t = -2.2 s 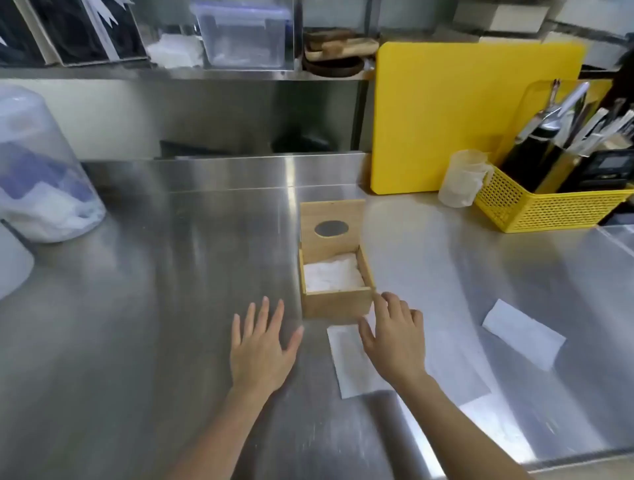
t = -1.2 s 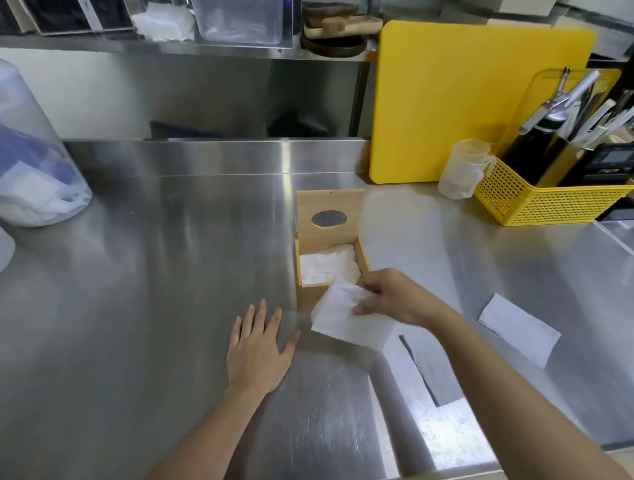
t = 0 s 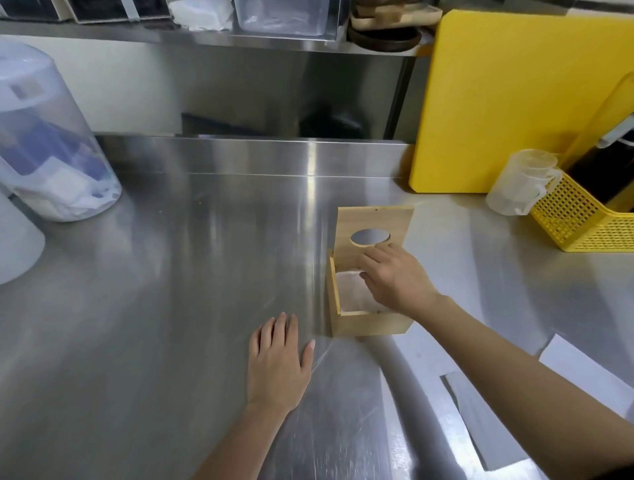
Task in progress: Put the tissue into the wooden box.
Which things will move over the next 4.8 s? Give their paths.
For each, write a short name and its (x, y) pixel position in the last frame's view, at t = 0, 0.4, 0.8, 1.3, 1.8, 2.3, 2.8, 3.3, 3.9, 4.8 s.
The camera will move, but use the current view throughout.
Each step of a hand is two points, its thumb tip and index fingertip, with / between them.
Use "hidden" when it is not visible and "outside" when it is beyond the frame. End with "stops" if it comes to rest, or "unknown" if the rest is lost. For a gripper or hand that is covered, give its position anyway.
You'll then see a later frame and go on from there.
white tissue sheet: (489, 421) (489, 421) (489, 421) (492, 415) (481, 410) (386, 308) (364, 296) (362, 294) stops
white tissue sheet: (588, 376) (588, 376) (588, 376) (588, 376) (588, 376) (588, 376) (588, 376) (588, 376) (588, 376) (573, 376)
left hand: (308, 342)/(290, 333) (314, 342)/(296, 310) (379, 403)/(358, 377) (435, 405)/(416, 355) (391, 385)/(373, 360) (330, 357)/(304, 319) (325, 359)/(301, 338) (325, 358)/(301, 337) (328, 355)/(304, 321) (518, 401)/(487, 349)
right hand: (374, 279)/(371, 274) (375, 293)/(367, 286) (397, 271)/(397, 272) (494, 369)/(516, 368) (478, 374)/(489, 377) (375, 285)/(373, 283) (353, 269)/(350, 276) (369, 286)/(359, 275) (360, 286)/(354, 270) (594, 376)/(601, 360)

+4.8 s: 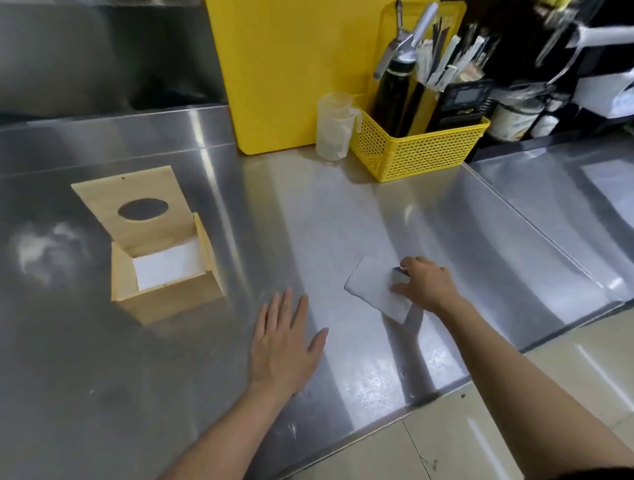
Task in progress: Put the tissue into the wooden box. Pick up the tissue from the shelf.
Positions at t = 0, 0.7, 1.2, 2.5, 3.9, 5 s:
white tissue sheet: (379, 288) (280, 274) (130, 263) (165, 270) hidden hidden
left hand: (323, 325)/(301, 288) (225, 334)/(201, 322) (106, 354)/(91, 335) (138, 338)/(112, 334) outside outside
right hand: (392, 283)/(401, 267) (291, 260)/(290, 259) (155, 249)/(151, 244) (193, 256)/(184, 252) outside outside

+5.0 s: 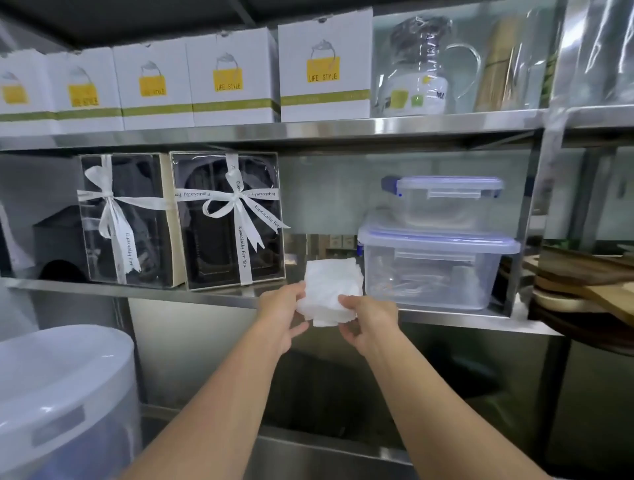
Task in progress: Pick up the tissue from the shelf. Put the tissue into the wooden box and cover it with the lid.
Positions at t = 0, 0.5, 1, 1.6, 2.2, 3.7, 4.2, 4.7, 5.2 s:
stack of white tissues: (330, 291) (338, 382) outside hidden hidden hidden hidden hidden hidden
left hand: (306, 286)/(305, 293) (288, 333)/(340, 358) outside unknown
right hand: (336, 297)/(353, 294) (367, 387)/(370, 377) outside unknown

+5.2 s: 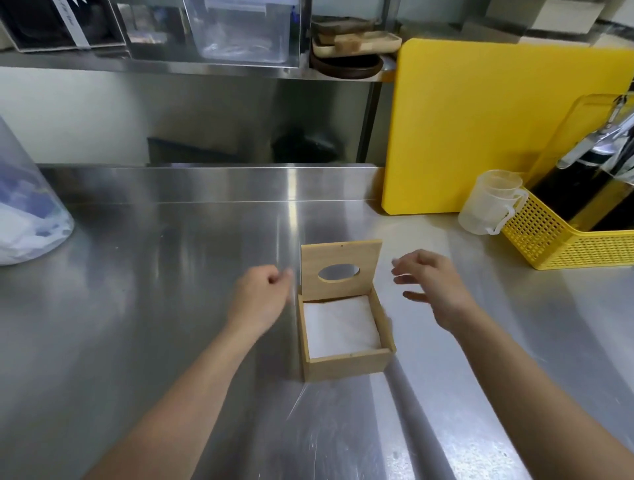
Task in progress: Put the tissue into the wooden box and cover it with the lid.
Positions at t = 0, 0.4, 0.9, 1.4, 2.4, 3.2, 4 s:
left hand: (293, 264)/(291, 289) (312, 284)/(327, 304) (323, 346)/(303, 283) (326, 332)/(302, 282) (328, 337)/(302, 280) (331, 337)/(309, 280) (347, 319)/(346, 285)
right hand: (391, 263)/(391, 268) (379, 280)/(359, 289) (373, 325)/(370, 279) (346, 310)/(349, 313) (328, 306)/(334, 308) (331, 313)/(336, 314) (354, 305)/(351, 308)

